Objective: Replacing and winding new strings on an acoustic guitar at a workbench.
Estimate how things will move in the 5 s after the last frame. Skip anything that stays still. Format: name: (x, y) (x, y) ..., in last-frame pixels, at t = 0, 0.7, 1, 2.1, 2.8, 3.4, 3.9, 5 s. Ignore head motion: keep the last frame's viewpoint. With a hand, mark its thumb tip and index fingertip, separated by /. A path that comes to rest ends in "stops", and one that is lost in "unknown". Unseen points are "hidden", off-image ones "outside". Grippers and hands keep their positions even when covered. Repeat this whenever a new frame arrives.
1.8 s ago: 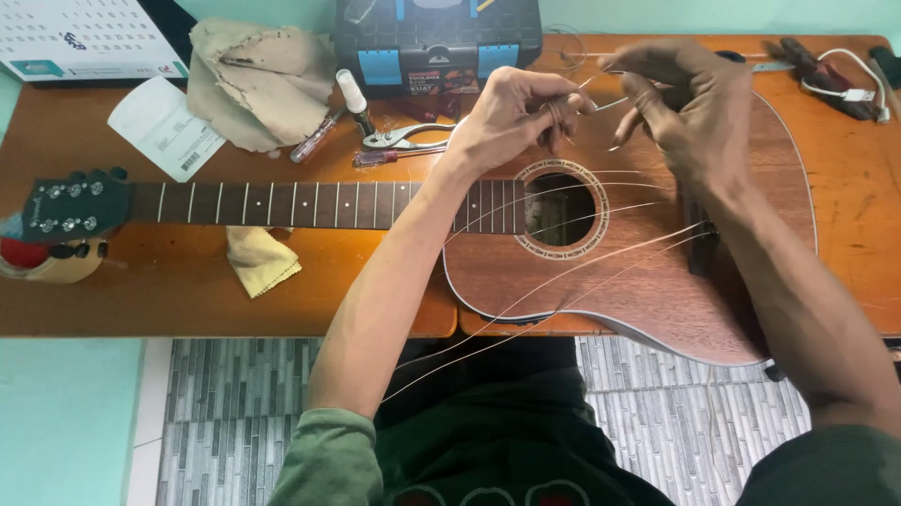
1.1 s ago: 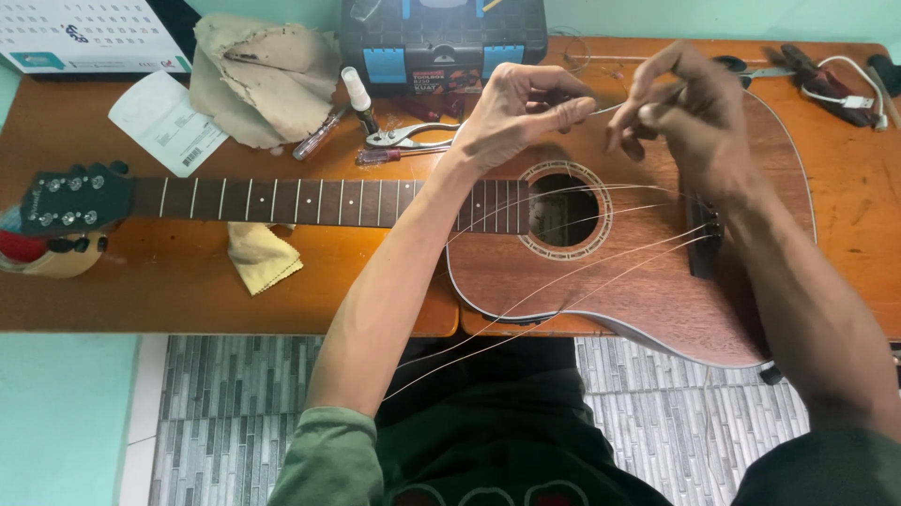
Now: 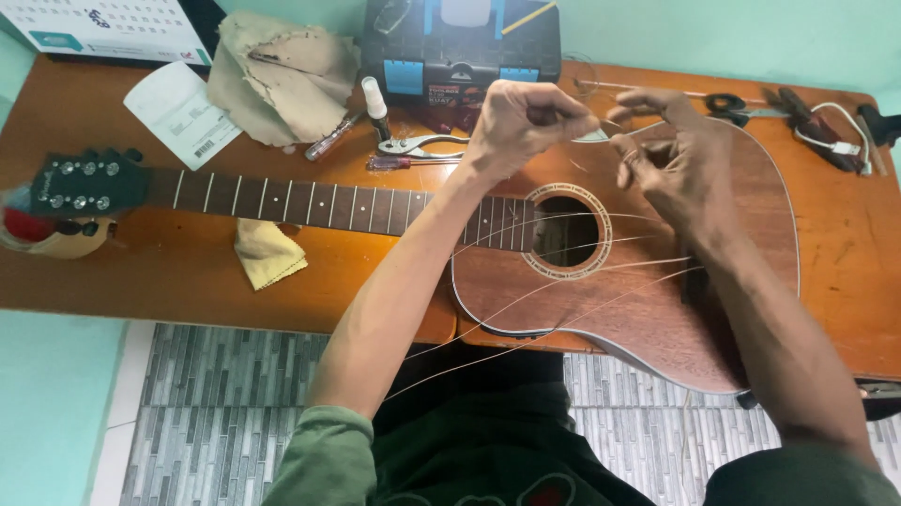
thin coiled guitar string: (602, 112) (622, 138) (617, 123) (610, 126) (604, 146) (607, 153) (606, 151) (598, 152)
left hand: (596, 128)/(590, 120) (597, 141)/(591, 133) (600, 139)/(600, 132) (576, 120)/(591, 118) (591, 140)/(593, 168) (593, 151)/(601, 155) (592, 160)/(588, 160) (593, 153)/(607, 151)
right hand: (612, 141)/(621, 102) (670, 101)/(653, 127) (720, 76)/(676, 118) (659, 108)/(688, 64) (639, 116)/(630, 130) (635, 132)/(630, 144) (626, 126)/(625, 130) (606, 149)/(601, 128)

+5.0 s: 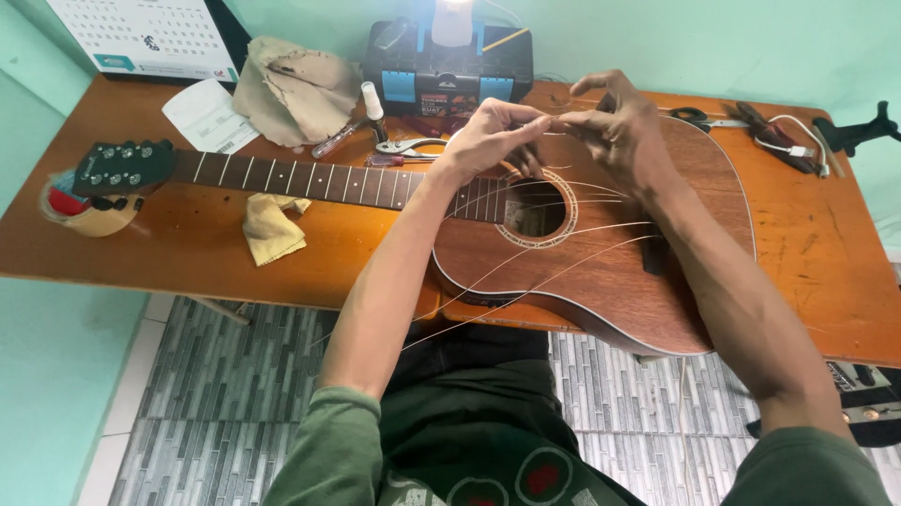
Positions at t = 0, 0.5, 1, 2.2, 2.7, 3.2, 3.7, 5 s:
left hand: (551, 125)/(566, 128) (537, 100)/(557, 109) (549, 117)/(565, 125) (546, 120)/(562, 123) (549, 146)/(557, 141) (545, 112)/(554, 111) (549, 123)/(557, 118) (548, 120)/(549, 120)
right hand: (567, 129)/(561, 110) (569, 120)/(564, 104) (566, 117)/(562, 81) (587, 102)/(575, 78) (558, 127)/(541, 100) (581, 106)/(570, 94) (574, 116)/(564, 91) (559, 134)/(556, 122)

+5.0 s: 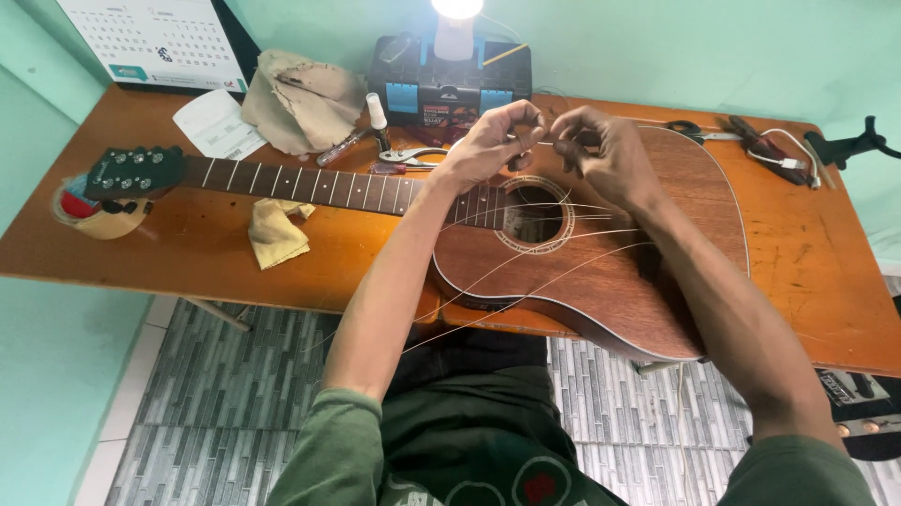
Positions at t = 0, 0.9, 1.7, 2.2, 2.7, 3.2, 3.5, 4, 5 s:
thin coiled guitar string: (549, 142) (545, 140) (543, 142) (546, 140) (541, 132) (545, 122) (547, 119) (560, 122) (552, 134)
left hand: (545, 131)/(545, 130) (545, 121)/(545, 121) (547, 129)/(547, 134) (549, 133)/(550, 136) (540, 109)/(541, 110) (521, 103)/(524, 108) (496, 80)/(509, 106) (531, 122)/(558, 118) (516, 96)/(521, 110)
right hand: (555, 144)/(552, 132) (549, 148)/(549, 127) (541, 159)/(512, 150) (548, 182)/(540, 175) (554, 171)/(555, 132) (580, 110)/(564, 121) (646, 70)/(631, 129) (691, 71)/(607, 109) (576, 145)/(604, 133)

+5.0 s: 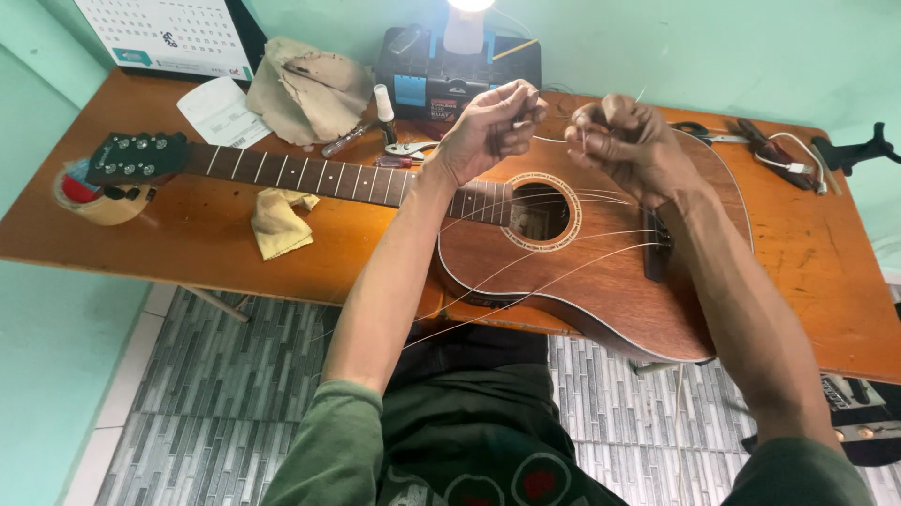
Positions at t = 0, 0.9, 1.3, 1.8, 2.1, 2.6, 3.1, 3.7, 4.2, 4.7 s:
thin coiled guitar string: (563, 132) (562, 141) (567, 151) (564, 141) (563, 138) (568, 131) (571, 136) (561, 141) (573, 137) (569, 135)
left hand: (528, 93)/(532, 106) (548, 122)/(555, 121) (562, 190)/(568, 154) (556, 151)/(552, 136) (552, 146)/(548, 135) (558, 110)/(561, 134) (543, 138)/(578, 98) (556, 145)/(582, 133) (555, 125)/(556, 124) (552, 131)/(550, 118)
right hand: (587, 144)/(616, 132) (571, 155)/(625, 136) (576, 149)/(610, 147) (585, 136)/(617, 146) (581, 125)/(611, 151) (572, 130)/(603, 159) (585, 122)/(606, 151) (567, 154)/(583, 164) (606, 118)/(609, 108) (595, 142)/(586, 137)

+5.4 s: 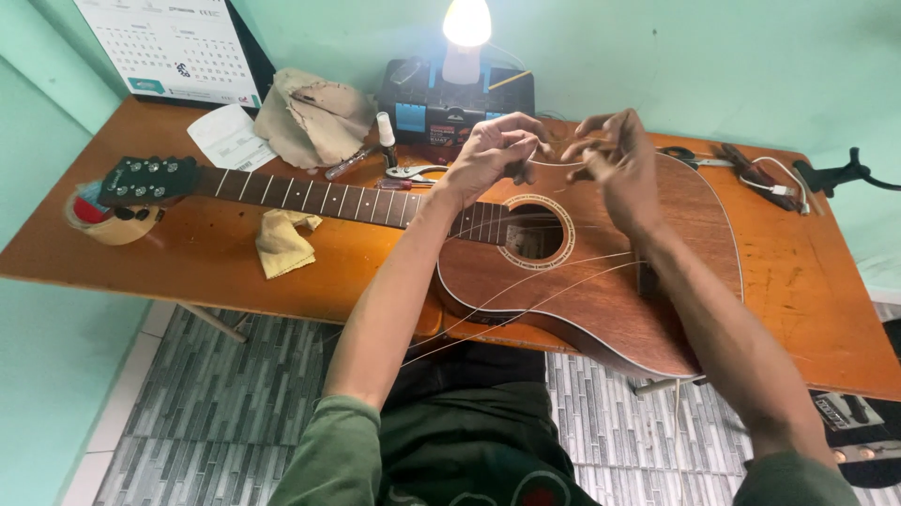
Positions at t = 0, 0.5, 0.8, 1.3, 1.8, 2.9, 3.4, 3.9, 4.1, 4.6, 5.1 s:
thin coiled guitar string: (563, 146) (563, 163) (560, 165) (565, 162) (558, 162) (565, 157) (564, 155) (561, 143) (561, 141) (564, 144) (551, 143)
left hand: (540, 140)/(546, 134) (523, 158)/(554, 159) (526, 159)/(553, 160) (543, 160)/(562, 129) (544, 166)/(560, 156) (545, 159)/(561, 148) (542, 146)/(550, 110) (538, 130)/(554, 128) (539, 134)/(556, 124) (519, 111)/(531, 118) (532, 124)/(541, 129)
right hand: (589, 149)/(604, 138) (556, 172)/(590, 165) (556, 167)/(595, 168) (574, 157)/(593, 171) (560, 174)/(574, 181) (574, 156)/(596, 156) (585, 146)/(602, 155) (579, 147)/(593, 160) (581, 149)/(595, 159) (602, 136)/(598, 116) (565, 155)/(566, 145)

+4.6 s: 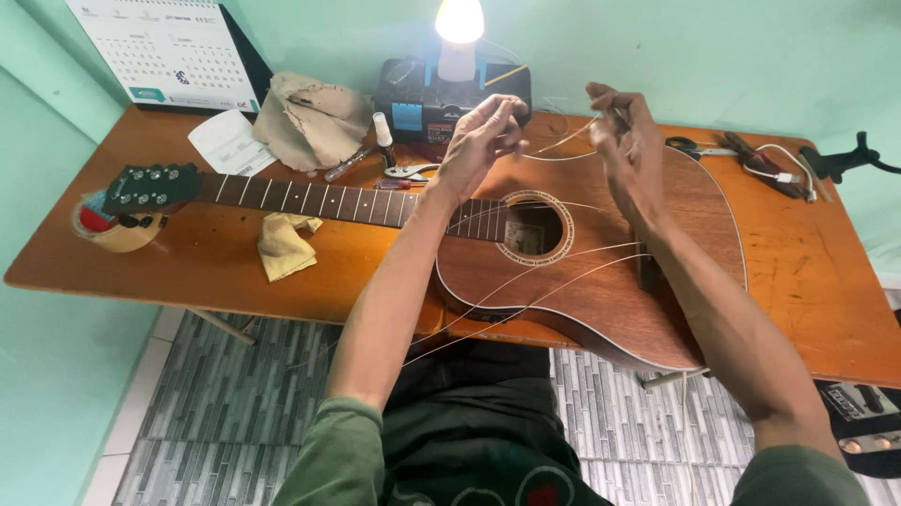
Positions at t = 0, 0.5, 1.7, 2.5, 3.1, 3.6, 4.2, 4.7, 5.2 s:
thin coiled guitar string: (559, 138) (547, 138) (561, 139) (557, 124) (555, 133) (554, 148) (567, 154) (565, 146) (563, 141)
left hand: (513, 106)/(525, 113) (527, 119)/(537, 123) (529, 102)/(555, 121) (521, 115)/(555, 125) (532, 120)/(564, 152) (537, 137)/(549, 160) (558, 170)/(539, 194) (565, 173)/(544, 208) (533, 145)/(510, 183)
right hand: (597, 128)/(592, 108) (561, 149)/(563, 139) (582, 123)/(576, 127) (578, 126)/(568, 126) (566, 142)/(562, 134) (579, 144)/(567, 127) (568, 151)/(584, 110) (572, 151)/(573, 118) (624, 100)/(617, 109)

